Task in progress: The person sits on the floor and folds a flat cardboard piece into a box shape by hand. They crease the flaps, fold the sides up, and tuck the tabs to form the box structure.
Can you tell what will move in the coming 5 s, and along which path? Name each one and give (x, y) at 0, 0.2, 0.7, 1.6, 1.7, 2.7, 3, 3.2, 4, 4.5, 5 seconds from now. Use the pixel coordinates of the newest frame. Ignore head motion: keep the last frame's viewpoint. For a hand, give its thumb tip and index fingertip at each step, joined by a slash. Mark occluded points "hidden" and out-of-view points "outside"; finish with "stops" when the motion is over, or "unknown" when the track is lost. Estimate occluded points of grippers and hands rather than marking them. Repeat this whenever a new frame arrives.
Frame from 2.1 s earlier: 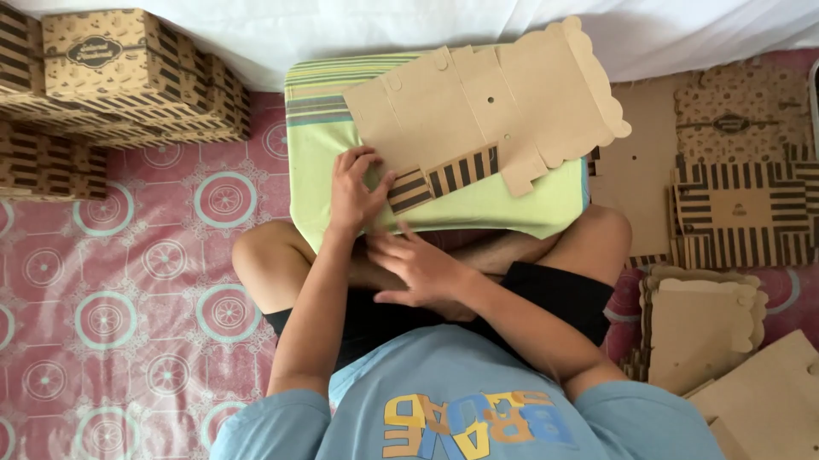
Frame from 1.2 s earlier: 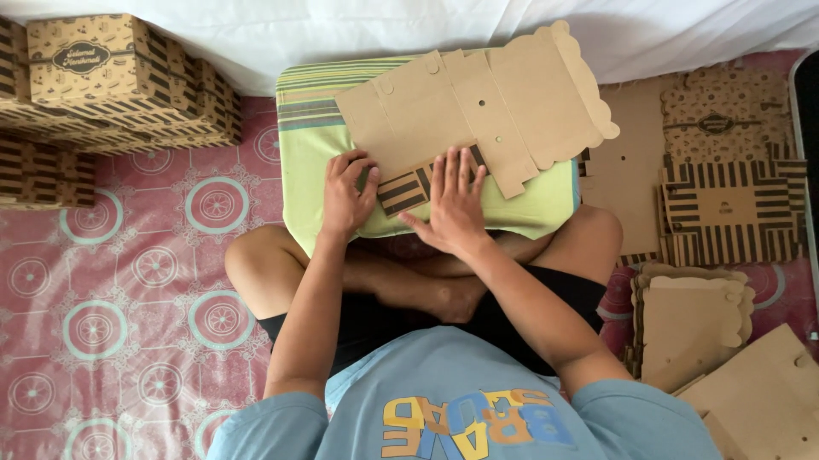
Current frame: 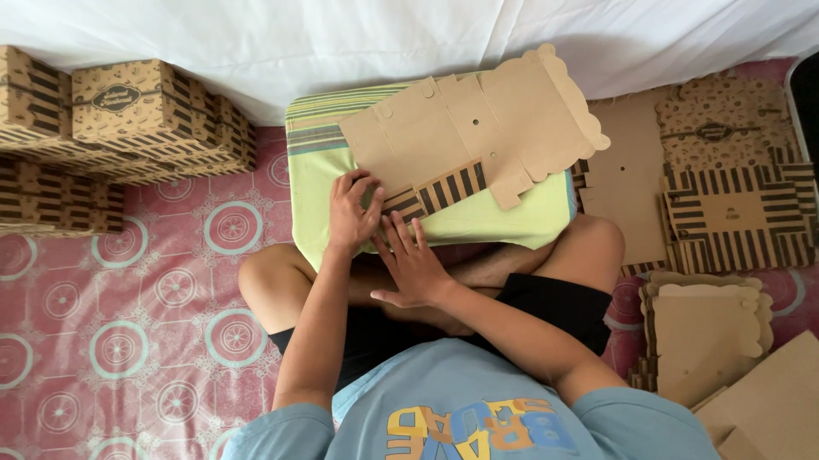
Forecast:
flat brown cardboard box blank with striped flaps: (471, 137) (473, 137) (480, 139) (463, 143) (462, 141) (442, 163) (441, 177) (440, 176) (440, 168) stops
left hand: (381, 189)/(377, 182) (386, 191)/(379, 182) (411, 217)/(391, 192) (390, 202)/(378, 183) (388, 203)/(376, 188) (411, 216)/(397, 189) (423, 258)/(413, 198) (412, 249)/(415, 199) (418, 242)/(424, 190) (411, 233)/(429, 191) (409, 234)/(426, 191)
right hand: (370, 295)/(372, 234) (377, 287)/(370, 236) (394, 275)/(384, 255) (479, 226)/(492, 195) (477, 224)/(484, 204) (455, 209)/(465, 209) (445, 232)/(451, 204) (450, 222)/(456, 198) (421, 255)/(441, 187) (419, 268)/(437, 186) (431, 269)/(443, 194)

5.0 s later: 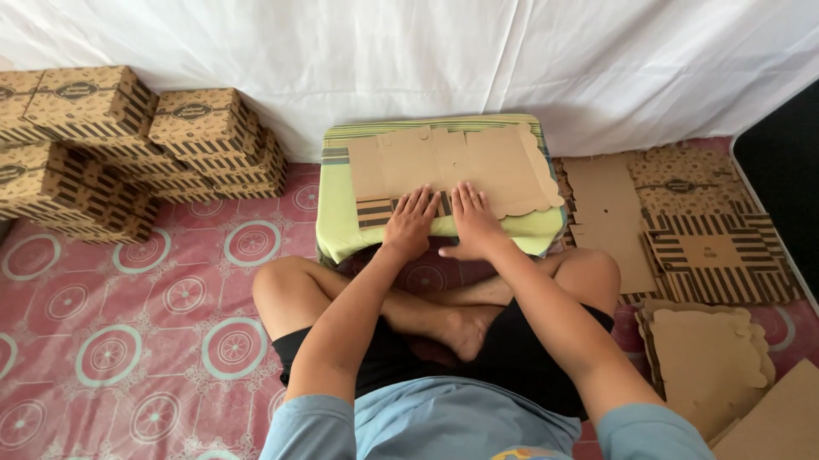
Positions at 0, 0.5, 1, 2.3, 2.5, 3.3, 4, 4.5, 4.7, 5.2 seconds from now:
flat brown cardboard box blank with striped flaps: (452, 172) (453, 174) (453, 172) (452, 171) (452, 171) (453, 159) stops
left hand: (422, 235)/(439, 194) (424, 241)/(436, 194) (423, 237)/(436, 194) (425, 242)/(435, 193) (434, 247)/(436, 192) stops
right hand: (441, 259)/(454, 192) (444, 261)/(455, 195) (446, 264)/(457, 202) (440, 249)/(453, 187) (444, 262)/(456, 202) (450, 248)/(454, 185) (442, 245)/(458, 185) (443, 247)/(456, 188) (452, 236)/(446, 174) (445, 243)/(451, 180)

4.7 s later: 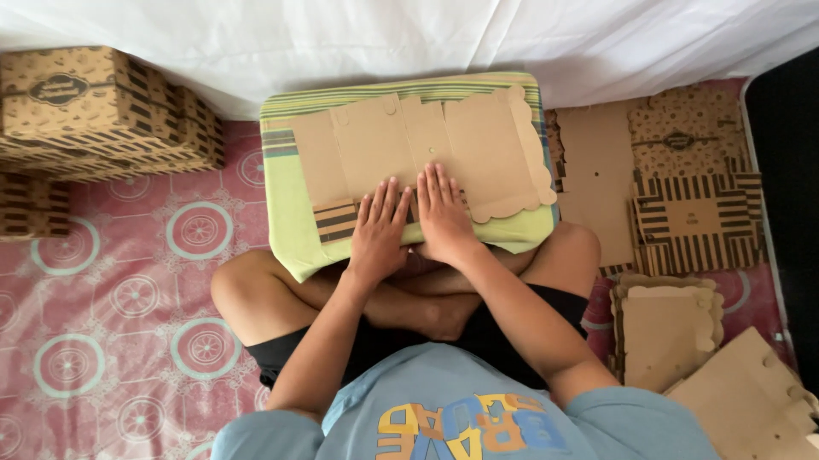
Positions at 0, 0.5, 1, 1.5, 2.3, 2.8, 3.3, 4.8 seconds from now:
left hand: (406, 253)/(408, 190) (407, 258)/(408, 193) (410, 259)/(409, 193) (370, 252)/(352, 248) (330, 244)/(292, 213) (310, 232)/(269, 211) (415, 227)/(402, 207) (442, 209)/(413, 168)
right hand: (429, 246)/(421, 176) (422, 259)/(428, 186) (430, 260)/(432, 189) (458, 286)/(462, 258) (536, 223)/(539, 220) (516, 237)/(521, 241) (500, 237)/(510, 217) (406, 263)/(442, 207)

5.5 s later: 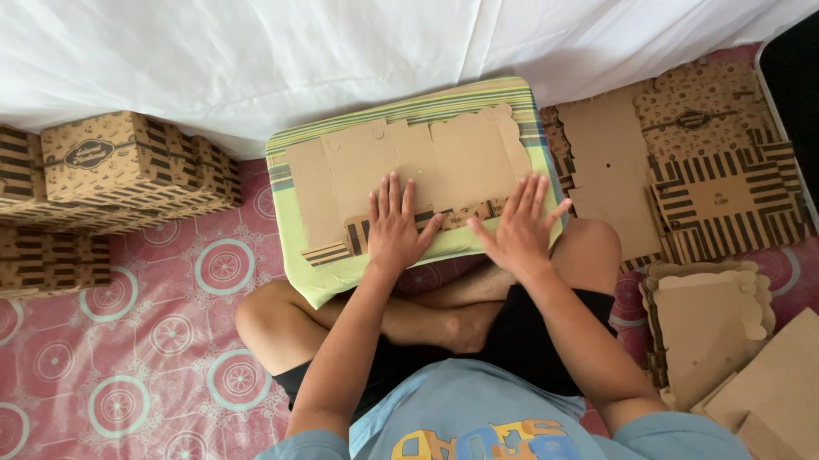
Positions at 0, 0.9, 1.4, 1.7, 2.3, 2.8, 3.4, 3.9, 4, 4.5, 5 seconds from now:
left hand: (444, 219)/(411, 184) (435, 215)/(412, 184) (443, 219)/(411, 184) (442, 218)/(411, 184) (432, 212)/(409, 178) (443, 218)/(411, 185) (431, 211)/(412, 184) (425, 210)/(411, 185) stops
right hand: (469, 217)/(521, 184) (495, 225)/(535, 186) (471, 204)/(514, 173) (446, 223)/(487, 184) (421, 284)/(421, 238) (472, 217)/(521, 180) (405, 271)/(446, 214) (467, 272)/(476, 242) (494, 244)/(526, 200) (446, 240)/(498, 198) (402, 277)/(447, 218)

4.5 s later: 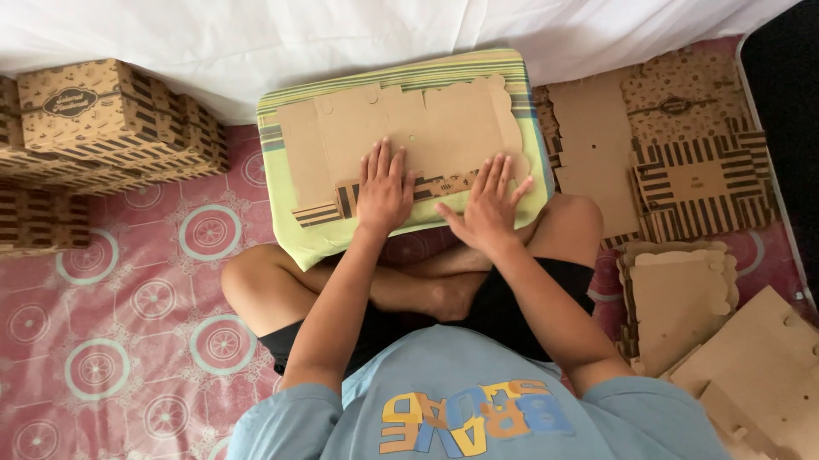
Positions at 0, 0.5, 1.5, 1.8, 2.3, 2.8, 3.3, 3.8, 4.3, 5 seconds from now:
flat brown cardboard box blank with striped flaps: (402, 148) (401, 146) (401, 145) (404, 147) (401, 145) (421, 148) (433, 161) (448, 177) (405, 187) (378, 141)
left hand: (414, 174)/(402, 150) (412, 173)/(403, 150) (410, 173)/(401, 151) (415, 207)/(417, 191) (320, 230)/(289, 214) (364, 248)/(349, 243) (342, 198)/(306, 181) (380, 280)/(377, 255) (344, 256)/(336, 228) (388, 223)/(380, 196)
right hand: (436, 202)/(487, 165) (391, 236)/(437, 181) (448, 189)/(503, 154) (415, 221)/(460, 172) (409, 224)/(452, 177) (435, 270)/(447, 238) (423, 256)/(420, 254) (482, 259)/(487, 231) (511, 193)/(531, 199) (488, 212)/(497, 202)

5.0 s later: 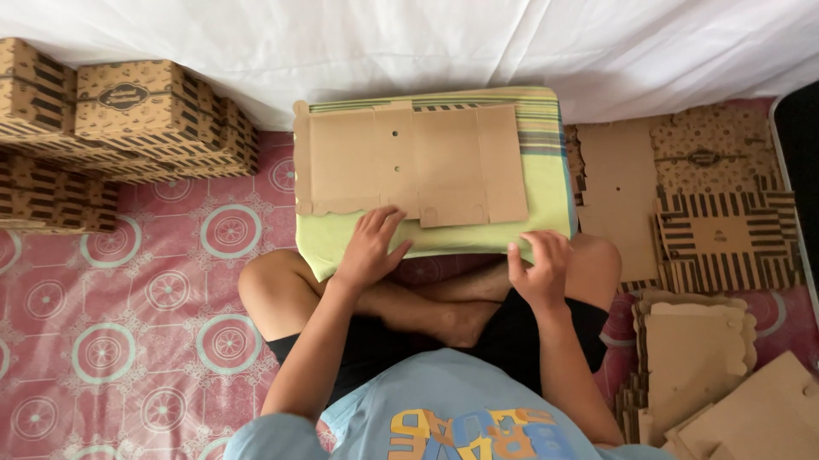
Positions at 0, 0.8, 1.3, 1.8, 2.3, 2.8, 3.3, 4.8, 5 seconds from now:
left hand: (410, 243)/(405, 215) (429, 174)/(426, 173) (428, 176)/(417, 153) (430, 174)/(416, 149) (431, 172)/(416, 150) (423, 169)/(415, 150) (424, 165)/(413, 152) stops
right hand: (511, 243)/(521, 235) (486, 191)/(507, 158) (477, 184)/(518, 149) (462, 181)/(509, 145) (451, 183)/(498, 148) (417, 205)/(457, 162) (391, 240)/(418, 188) (410, 206)/(448, 159) (394, 222)/(430, 172)

